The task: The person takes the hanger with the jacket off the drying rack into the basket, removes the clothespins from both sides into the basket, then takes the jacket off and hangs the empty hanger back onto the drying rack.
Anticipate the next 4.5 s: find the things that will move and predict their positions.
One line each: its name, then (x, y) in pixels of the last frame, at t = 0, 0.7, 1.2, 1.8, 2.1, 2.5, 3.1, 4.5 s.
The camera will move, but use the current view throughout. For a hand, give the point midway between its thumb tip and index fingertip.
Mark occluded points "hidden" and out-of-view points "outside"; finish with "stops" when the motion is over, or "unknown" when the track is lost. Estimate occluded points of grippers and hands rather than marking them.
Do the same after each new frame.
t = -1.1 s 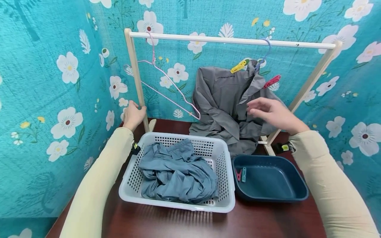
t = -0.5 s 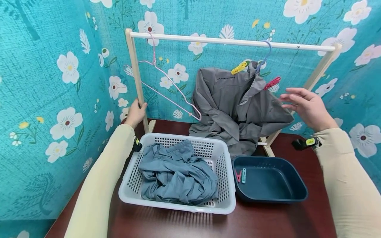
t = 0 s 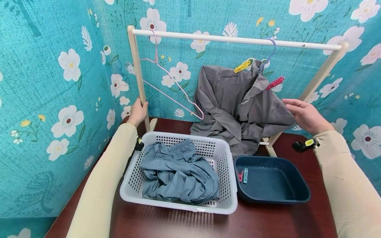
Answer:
gray jacket: (239, 108) (240, 109) (239, 111) (240, 109) (240, 110) (242, 118) (242, 128) (242, 134)
blue wire hanger: (263, 63) (264, 63) (262, 64) (260, 64) (259, 65) (253, 75) (245, 97) (234, 105)
red clothespin: (276, 83) (275, 85) (275, 85) (277, 78) (276, 80) (271, 92) (265, 108) (257, 112)
yellow clothespin: (243, 66) (244, 66) (242, 67) (239, 62) (237, 66) (231, 81) (224, 104) (213, 113)
left hand: (149, 99) (148, 100) (148, 100) (148, 100) (148, 100) (148, 100) (148, 100) (150, 116)
right hand: (288, 103) (282, 115) (283, 112) (287, 107) (287, 109) (286, 118) (285, 129) (280, 130)

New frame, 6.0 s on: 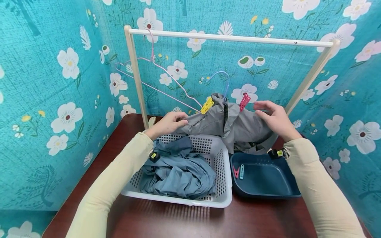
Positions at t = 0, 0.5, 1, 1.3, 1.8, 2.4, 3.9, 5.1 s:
red clothespin: (245, 101) (245, 102) (246, 105) (246, 104) (246, 104) (254, 114) (253, 173) (252, 173)
right hand: (258, 106) (252, 98) (251, 99) (251, 99) (252, 99) (258, 108) (254, 168) (251, 150)

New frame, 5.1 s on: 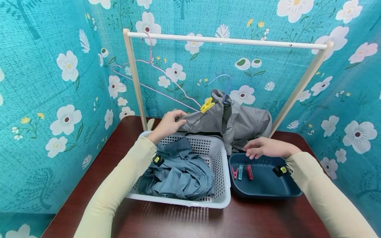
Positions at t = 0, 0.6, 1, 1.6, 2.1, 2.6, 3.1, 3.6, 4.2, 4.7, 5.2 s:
gray jacket: (231, 122) (226, 127) (225, 130) (225, 131) (226, 131) (226, 131) (222, 121) (227, 123) (229, 123) stops
blue wire hanger: (226, 98) (232, 103) (238, 100) (238, 100) (241, 99) (241, 99) (233, 101) (230, 102) stops
yellow clothespin: (207, 105) (214, 112) (216, 115) (216, 115) (216, 116) (216, 117) (224, 130) (237, 135) (253, 146) (254, 162) (259, 172)
left hand: (191, 119) (196, 125) (198, 126) (199, 127) (199, 127) (198, 127) (196, 124) (194, 123) stops
right hand: (249, 151) (238, 120) (228, 113) (223, 109) (223, 112) (225, 112) (232, 123) (245, 129) (257, 138) (258, 155) (261, 167)

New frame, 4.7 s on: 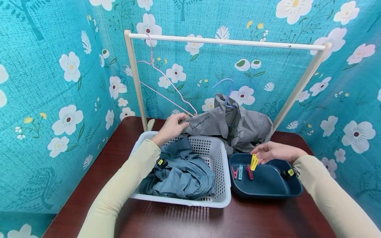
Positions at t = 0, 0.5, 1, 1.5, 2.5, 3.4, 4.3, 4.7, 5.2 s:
gray jacket: (231, 124) (231, 124) (231, 123) (231, 123) (230, 126) (224, 119) (218, 121) (223, 122) (219, 127)
blue wire hanger: (228, 102) (229, 103) (229, 102) (230, 102) (234, 105) (227, 96) (207, 101) (203, 106) (200, 110)
yellow clothespin: (254, 162) (259, 172) (257, 177) stops
left hand: (193, 122) (194, 123) (194, 122) (193, 122) (196, 125) (189, 116) (178, 116) (196, 111) (193, 113)
right hand: (258, 155) (261, 167) (260, 171) (261, 172) (259, 122) (253, 104) (258, 114) (255, 116) (255, 121)

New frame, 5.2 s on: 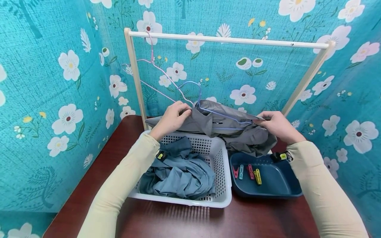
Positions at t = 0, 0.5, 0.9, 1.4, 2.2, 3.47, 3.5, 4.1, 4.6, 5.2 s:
gray jacket: (220, 126) (221, 125) (220, 125) (220, 124) (217, 124) (217, 122) (217, 122) (217, 121) (217, 122) (208, 119)
blue wire hanger: (201, 109) (200, 107) (199, 107) (198, 105) (198, 106) (194, 103) (194, 103) (193, 103) (194, 101) (193, 91)
left hand: (194, 112) (193, 110) (193, 109) (192, 109) (191, 110) (188, 108) (188, 108) (187, 107) (188, 104) (189, 98)
right hand: (257, 120) (260, 119) (260, 119) (258, 116) (256, 117) (258, 115) (258, 115) (258, 116) (258, 117) (239, 127)

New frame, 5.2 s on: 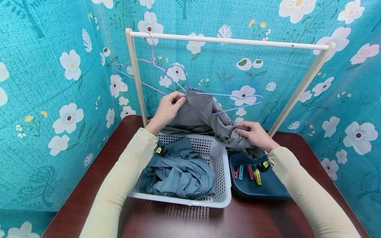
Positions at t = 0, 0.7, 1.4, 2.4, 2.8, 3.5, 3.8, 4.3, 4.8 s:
gray jacket: (208, 120) (204, 118) (203, 120) (209, 133) (209, 133) (211, 135) (210, 135) (212, 138) (215, 138)
blue wire hanger: (193, 91) (193, 89) (192, 91) (201, 110) (203, 110) (209, 107) (212, 106) (220, 108) (224, 110)
left hand: (189, 98) (189, 93) (187, 94) (192, 110) (193, 110) (188, 111) (187, 114) (182, 122) (177, 126)
right hand: (239, 127) (222, 142) (222, 143) (248, 127) (248, 129) (255, 126) (259, 126) (267, 127) (271, 129)

